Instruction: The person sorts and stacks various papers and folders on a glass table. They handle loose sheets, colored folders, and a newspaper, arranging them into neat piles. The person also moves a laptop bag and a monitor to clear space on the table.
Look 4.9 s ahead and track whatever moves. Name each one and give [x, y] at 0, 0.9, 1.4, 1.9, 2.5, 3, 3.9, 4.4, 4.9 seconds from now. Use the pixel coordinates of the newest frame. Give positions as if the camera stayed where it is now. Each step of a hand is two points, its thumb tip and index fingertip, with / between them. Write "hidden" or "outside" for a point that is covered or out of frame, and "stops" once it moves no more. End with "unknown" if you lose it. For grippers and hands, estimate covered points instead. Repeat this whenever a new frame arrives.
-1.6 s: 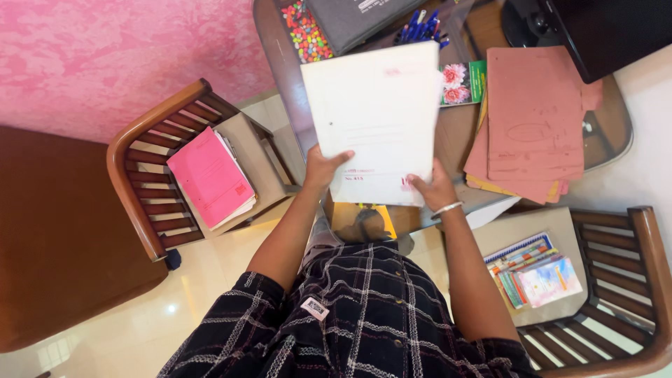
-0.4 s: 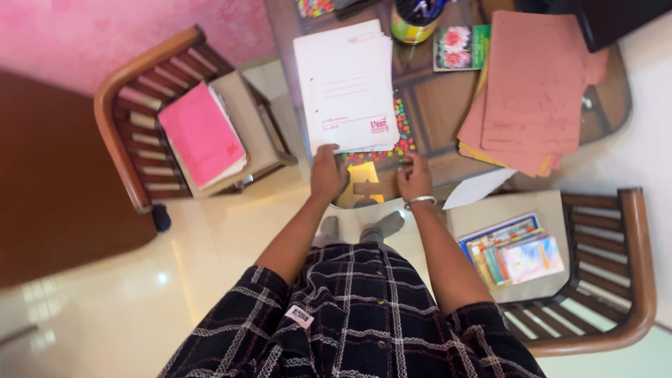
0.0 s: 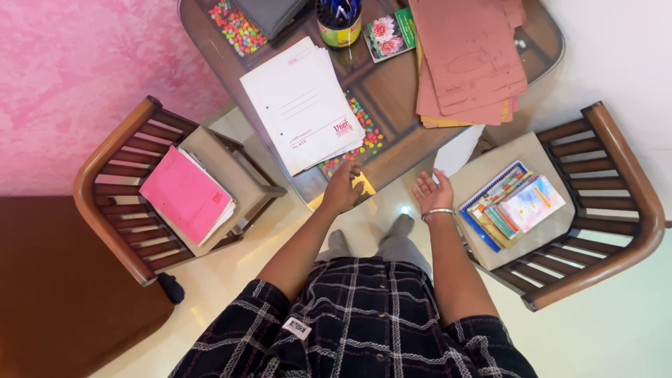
salmon folders with scribbles: [468, 55] [468, 55] [492, 55] [465, 78] [427, 101] [360, 98] [314, 89] stops
plain salmon folder: [428, 101] [428, 101] [442, 112] [407, 128] [441, 173] [442, 110] [411, 137] [370, 107] [322, 151]
tan folder with scribbles: [443, 123] [443, 123] [461, 136] [421, 153] hidden hidden [364, 114] [427, 153] [379, 115]
left hand: [363, 184]/[359, 166] [410, 183]/[406, 172] [410, 190]/[406, 180] [399, 185]/[395, 178] [402, 157]/[392, 146] [334, 174]/[335, 172] [375, 181]/[359, 176] [326, 168]/[327, 159] [255, 142]/[254, 137]
right hand: [441, 173]/[435, 165] [482, 150]/[464, 151] [512, 120]/[509, 116] [463, 156]/[469, 149] [461, 172]/[463, 163] [402, 149]/[404, 138] [427, 150]/[445, 133] [439, 123]/[433, 125] [354, 121]/[344, 133]

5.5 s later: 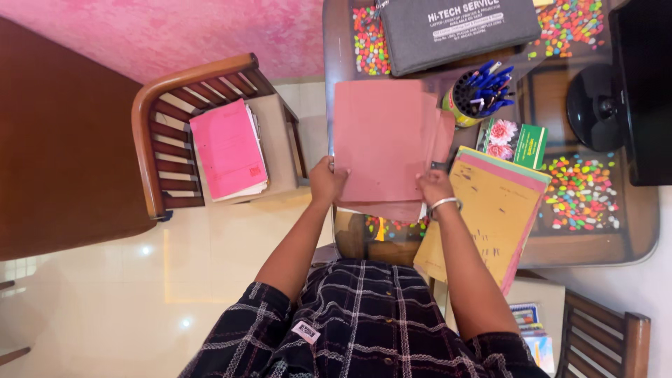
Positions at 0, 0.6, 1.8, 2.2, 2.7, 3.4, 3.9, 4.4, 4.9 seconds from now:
plain salmon folder: [379, 141] [388, 146] [388, 146] [388, 146] [388, 146] [388, 146] [388, 146] [388, 146] [392, 84]
tan folder with scribbles: [485, 218] [482, 230] [488, 242] [500, 240] [453, 218] [444, 210] [393, 147] [388, 154] [393, 160]
left hand: [347, 170]/[337, 160] [423, 238]/[411, 225] [423, 242]/[425, 228] [424, 239]/[428, 232] [403, 232]/[400, 220] [404, 226]/[397, 205] [357, 181]/[345, 166] [355, 179]/[336, 171] [351, 182]/[349, 162]
right hand: [419, 175]/[426, 173] [483, 235]/[513, 238] [496, 250]/[499, 241] [500, 254]/[505, 245] [479, 219]/[481, 218] [447, 226]/[455, 215] [423, 172]/[438, 159] [424, 172]/[435, 167] [416, 169]/[425, 167]

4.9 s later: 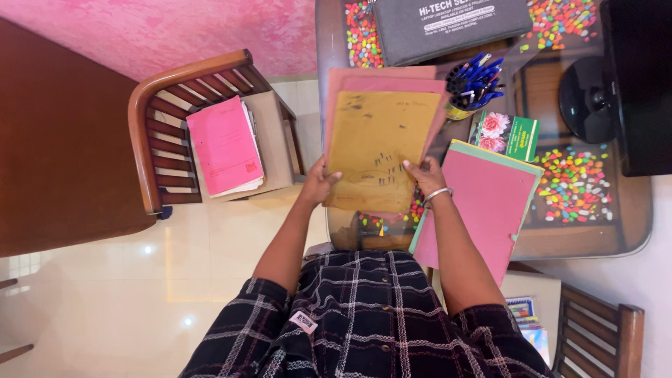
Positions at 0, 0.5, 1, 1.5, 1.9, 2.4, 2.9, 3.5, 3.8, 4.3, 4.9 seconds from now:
tan folder with scribbles: [381, 151] [393, 180] [387, 186] [374, 156] [364, 196] stops
plain dusky pink folder: [483, 213] [483, 213] [483, 213] [483, 213] [466, 211] [462, 210] [365, 167] [342, 107] [346, 107] [352, 123] [357, 131]
plain green folder: [497, 159] [497, 159] [497, 159] [497, 159] [497, 159] [509, 200] [469, 201] stops
left hand: [340, 174]/[338, 154] [361, 180]/[360, 163] [349, 173]/[351, 163] [342, 166]/[322, 144] [409, 217]/[399, 204] [404, 217]/[404, 210] [318, 171]/[323, 170] [311, 151]/[318, 149] [313, 149]/[321, 148] [316, 157]/[321, 152] [330, 169]/[314, 155]
right hand: [405, 161]/[415, 160] [415, 177]/[434, 150] [418, 170]/[418, 167] [418, 191]/[430, 179] [479, 240]/[508, 240] [489, 240]/[501, 237] [432, 178]/[431, 173] [424, 145]/[423, 152] [418, 142]/[415, 141] [393, 142]/[398, 125] [398, 159]/[415, 143]

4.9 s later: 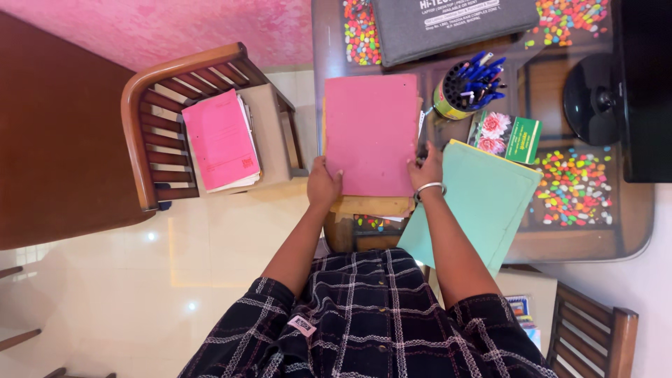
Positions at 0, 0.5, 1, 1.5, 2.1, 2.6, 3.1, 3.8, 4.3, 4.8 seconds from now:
plain dusky pink folder: [371, 135] [373, 99] stops
plain green folder: [478, 208] [478, 208] [471, 206] [496, 190] [436, 150] [390, 141] [387, 146] [377, 142] stops
green folder with writing: hidden hidden hidden [497, 206] [497, 206] [497, 206] [482, 202] [475, 205] [401, 138] [382, 141]
yellow printed folder: hidden hidden hidden [434, 250] [434, 250] [434, 250] [434, 250] [518, 219] [481, 208] [504, 215]
left hand: [341, 171]/[325, 157] [386, 190]/[383, 178] [429, 221]/[421, 207] [450, 212]/[464, 202] [382, 195]/[373, 157] [347, 168]/[340, 160] [359, 182]/[351, 166] [420, 219]/[411, 210] [361, 177]/[355, 171] [402, 188]/[396, 184]
right hand: [410, 161]/[427, 145] [435, 190]/[453, 173] [485, 230]/[495, 222] [475, 245]/[482, 210] [457, 195]/[455, 174] [424, 166]/[436, 162] [484, 228]/[518, 233] [489, 242]/[491, 240] [500, 239]/[502, 233] [526, 246]/[532, 233]

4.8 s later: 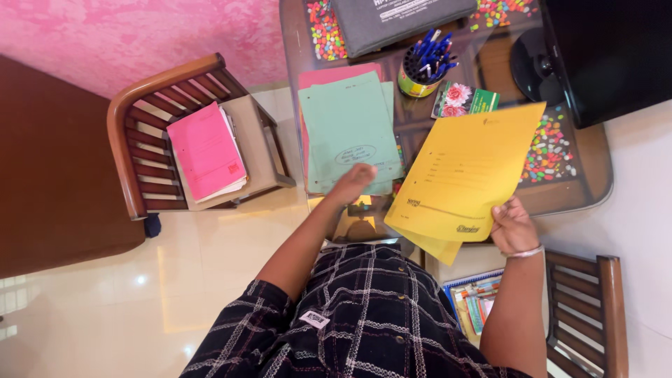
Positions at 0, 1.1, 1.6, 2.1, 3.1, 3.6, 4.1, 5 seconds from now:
plain dusky pink folder: [331, 75] [331, 75] [388, 69] [374, 79] [355, 94] [331, 99] stops
green folder with writing: [349, 133] [349, 133] [336, 97] [330, 107] [319, 124] [301, 130] stops
yellow printed folder: [465, 176] [357, 146] [382, 143] [392, 170] [369, 155] [362, 152] stops
bright pink printed folder: [206, 151] [206, 151] [206, 151] [206, 151] [206, 151] [206, 151] [217, 159] [211, 159]
left hand: [374, 173]/[369, 173] [332, 176]/[317, 169] [332, 176]/[334, 159] [355, 174]/[355, 161] [338, 168]/[310, 146] [240, 184]/[234, 176] [210, 195]/[199, 191] [213, 186]/[205, 175]
right hand: [495, 207]/[499, 194] [389, 176]/[400, 166] [391, 174]/[399, 167] [423, 176]/[435, 163] [391, 168]/[412, 149] [291, 163]/[291, 150] [248, 170]/[255, 166] [236, 191]/[248, 181]

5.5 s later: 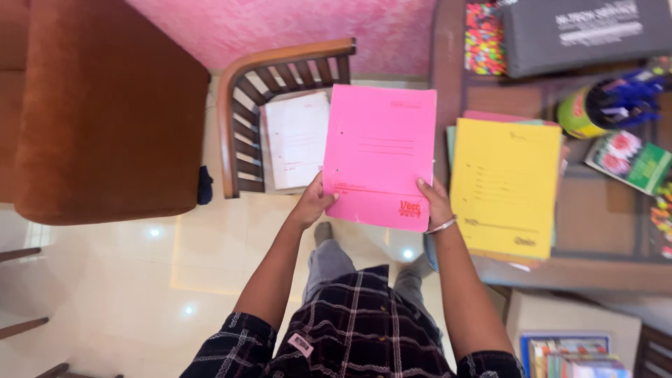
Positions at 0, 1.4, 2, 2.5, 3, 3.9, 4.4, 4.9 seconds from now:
bright pink printed folder: [379, 156] [514, 179] stops
white printed folders: [296, 140] [296, 140] [303, 140] [298, 136] [308, 127] [639, 224] [654, 210] [550, 181]
orange printed folder: hidden hidden [326, 91] [338, 155] [412, 188] [625, 286] [662, 241] [636, 229]
left hand: [337, 196]/[336, 170] [301, 170]/[293, 167] [290, 176]/[279, 171] [288, 167]/[278, 163] [283, 161]/[278, 143] [551, 220]/[549, 193] [558, 219]/[563, 195] [488, 197]/[478, 186]
right hand: [421, 178]/[411, 169] [369, 164]/[369, 157] [328, 170]/[338, 169] [327, 170]/[336, 166] [341, 168]/[345, 167] [618, 274]/[626, 255] [649, 275]/[660, 274] [645, 274]/[664, 274]

